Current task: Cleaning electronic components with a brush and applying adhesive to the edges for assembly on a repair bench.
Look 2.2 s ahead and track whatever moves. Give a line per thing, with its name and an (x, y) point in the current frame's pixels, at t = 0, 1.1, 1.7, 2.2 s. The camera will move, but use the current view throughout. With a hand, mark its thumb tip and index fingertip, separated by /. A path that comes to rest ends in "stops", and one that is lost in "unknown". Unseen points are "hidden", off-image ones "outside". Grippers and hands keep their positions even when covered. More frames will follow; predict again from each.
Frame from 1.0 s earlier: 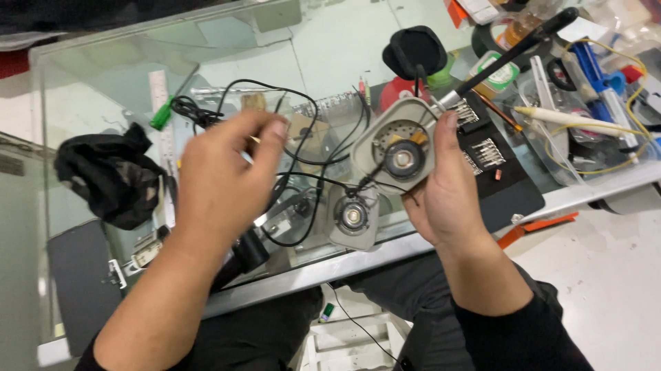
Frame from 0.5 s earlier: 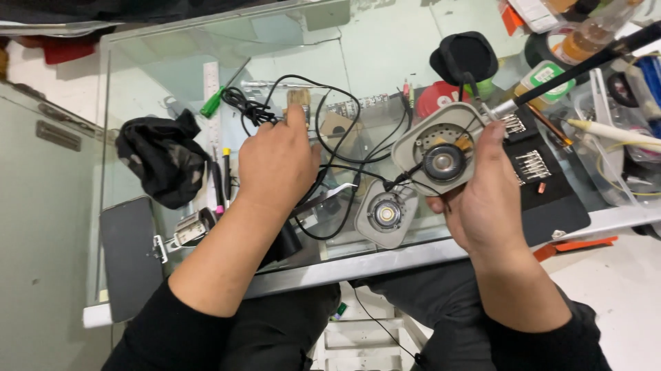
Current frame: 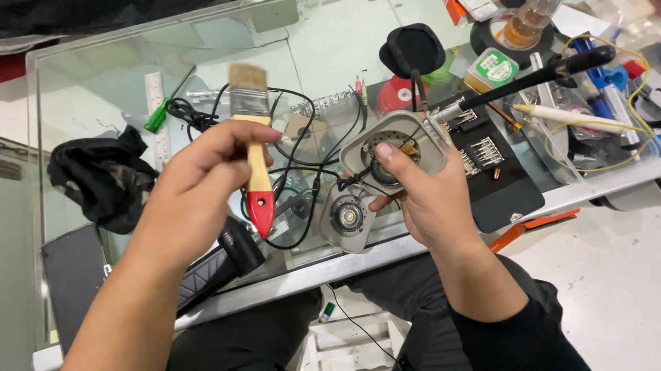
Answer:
paintbrush with red-tipped wooden handle: (254, 153) (309, 231) (288, 214) (295, 231)
open grey headphone ear cup with black headband: (393, 151) (389, 151) (380, 160) (387, 154)
left hand: (232, 178)/(273, 146) (335, 207)/(348, 197) (337, 203)/(338, 198) (331, 194)/(337, 183)
right hand: (382, 145)/(395, 123) (386, 138)/(391, 129) (374, 155)/(384, 139) (377, 148)/(386, 141)

